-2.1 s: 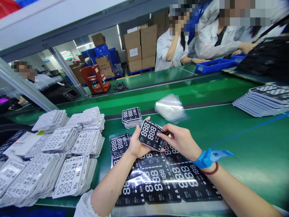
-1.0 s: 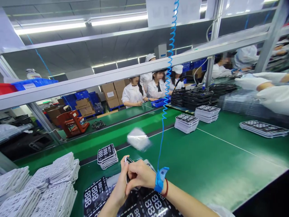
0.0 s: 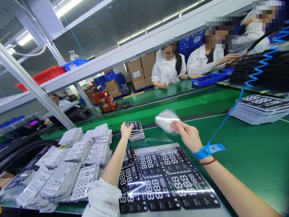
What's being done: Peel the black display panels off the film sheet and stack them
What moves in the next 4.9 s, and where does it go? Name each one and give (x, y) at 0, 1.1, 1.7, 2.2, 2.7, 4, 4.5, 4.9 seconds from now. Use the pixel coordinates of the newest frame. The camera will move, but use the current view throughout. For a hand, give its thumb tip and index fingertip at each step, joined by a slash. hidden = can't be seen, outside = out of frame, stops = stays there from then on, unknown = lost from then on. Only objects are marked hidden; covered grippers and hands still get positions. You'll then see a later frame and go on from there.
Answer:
black display panel: hidden (134, 159) (133, 161) (161, 151) (159, 140) (151, 138) stops
white plastic display frame: hidden hidden hidden (92, 149) (97, 145) (149, 138) stops
left hand: (132, 122)/(128, 121) (147, 188)/(142, 161) (145, 186)/(126, 149) (93, 165)/(105, 142) (99, 151)/(103, 130) (141, 130)/(151, 126) stops
right hand: (175, 123)/(171, 123) (140, 155)/(138, 150) (144, 158)/(148, 163) (168, 134)/(167, 135) (167, 130)/(163, 128) (157, 137)/(164, 137) (157, 138)/(163, 138) (156, 139)/(162, 139)

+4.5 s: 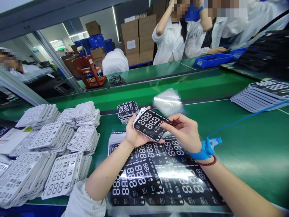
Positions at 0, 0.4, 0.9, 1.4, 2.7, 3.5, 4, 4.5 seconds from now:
black display panel: (152, 125) (152, 125) (155, 131) (153, 133) (127, 109) stops
white plastic display frame: (148, 124) (149, 124) (154, 130) (154, 133) hidden hidden hidden hidden
black display panel: hidden hidden hidden hidden hidden (146, 157) (146, 157) (152, 126)
left hand: (137, 112)/(150, 107) (137, 113)/(151, 108) (153, 119)/(153, 115) (163, 122)/(157, 120) (136, 133)/(128, 117) (146, 182)/(141, 145) (145, 190)/(141, 155) (77, 151)/(92, 132)
right hand: (161, 124)/(167, 124) (160, 125)/(165, 125) (150, 143)/(156, 137) (151, 138)/(157, 145) (190, 97)/(190, 101) (148, 167)/(142, 146) (154, 173)/(160, 172) (164, 129)/(166, 129)

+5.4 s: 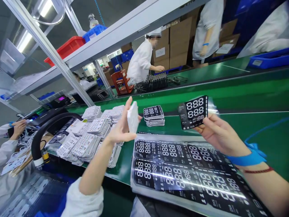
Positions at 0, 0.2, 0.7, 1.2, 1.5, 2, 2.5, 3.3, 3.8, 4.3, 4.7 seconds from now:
black display panel: (194, 113) (190, 120) (177, 131) (177, 132) (177, 133) (177, 133) (177, 135) (186, 132) (152, 106) (151, 108) (153, 109)
white plastic display frame: (150, 124) (162, 122) (172, 129) (172, 130) (174, 131) (174, 131) (176, 133) (186, 129) hidden hidden hidden
clear protective film: hidden hidden hidden hidden hidden hidden hidden hidden (201, 114) (202, 96) hidden
right hand: (202, 118)/(199, 119) (196, 121)/(196, 121) (184, 128)/(197, 128) (182, 131)/(195, 130) (181, 131)/(193, 131) (181, 132)/(192, 132) (179, 133)/(193, 134) (178, 141)/(186, 148) (213, 112)/(215, 118) (194, 101)/(202, 103) (157, 108)/(159, 114)

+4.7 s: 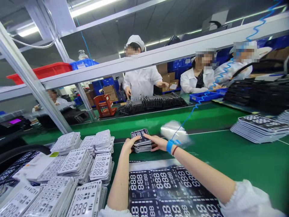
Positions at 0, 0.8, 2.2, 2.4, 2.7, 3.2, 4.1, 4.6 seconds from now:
black display panel: (140, 134) (150, 149) (239, 121) (237, 121) (241, 122) (243, 119) (265, 116) (269, 115)
stack of black-faced display panels: (142, 142) (148, 142) (237, 130) (235, 129) (239, 131) (240, 127) (262, 124) (267, 124)
stack of black-faced display panels: (259, 129) (259, 129) (259, 129) (259, 129) (259, 129) (263, 125) (288, 121) outside
left hand: (140, 135)/(137, 139) (149, 155)/(135, 131) (159, 145)/(156, 126) (158, 148)/(156, 128) (156, 148)/(154, 128) (151, 145)/(146, 128) (144, 144)/(141, 129) (144, 144)/(141, 129)
right hand: (145, 134)/(146, 140) (151, 155)/(152, 130) (242, 120)/(229, 125) (235, 115)/(231, 120) (234, 134)/(232, 137) (212, 136)/(219, 132) (225, 132)/(237, 132) (229, 131)/(239, 132)

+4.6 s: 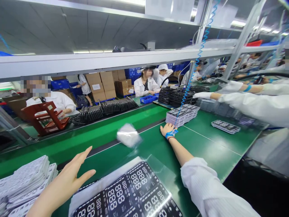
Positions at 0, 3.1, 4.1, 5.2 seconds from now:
left hand: (91, 167)/(90, 147) outside outside (130, 210)/(120, 168)

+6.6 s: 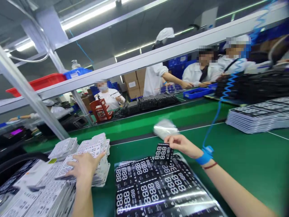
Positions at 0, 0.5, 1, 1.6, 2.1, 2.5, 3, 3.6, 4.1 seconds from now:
black display panel: (163, 154) (162, 143) (158, 138) (156, 149) (156, 149) (155, 150) (157, 152) (153, 151) (139, 148)
white plastic display frame: (92, 153) (106, 133) (158, 155) (154, 150) (153, 148) (153, 149) (155, 151) (153, 151) hidden
clear protective film: hidden hidden hidden hidden hidden hidden hidden (161, 150) (168, 134)
left hand: (102, 149)/(83, 155) (113, 140)/(97, 129) (152, 150)/(160, 146) (143, 139)/(151, 135) (142, 138)/(150, 134) (143, 138)/(151, 134) (151, 142)/(155, 137) (148, 141)/(148, 136) (139, 148)/(131, 137)
right hand: (169, 145)/(173, 148) (170, 138)/(171, 142) (164, 138)/(165, 142) (161, 145)/(167, 145) (161, 146)/(167, 146) (161, 148)/(166, 148) (157, 152)/(166, 150) (162, 146)/(165, 151) (176, 132)/(180, 137)

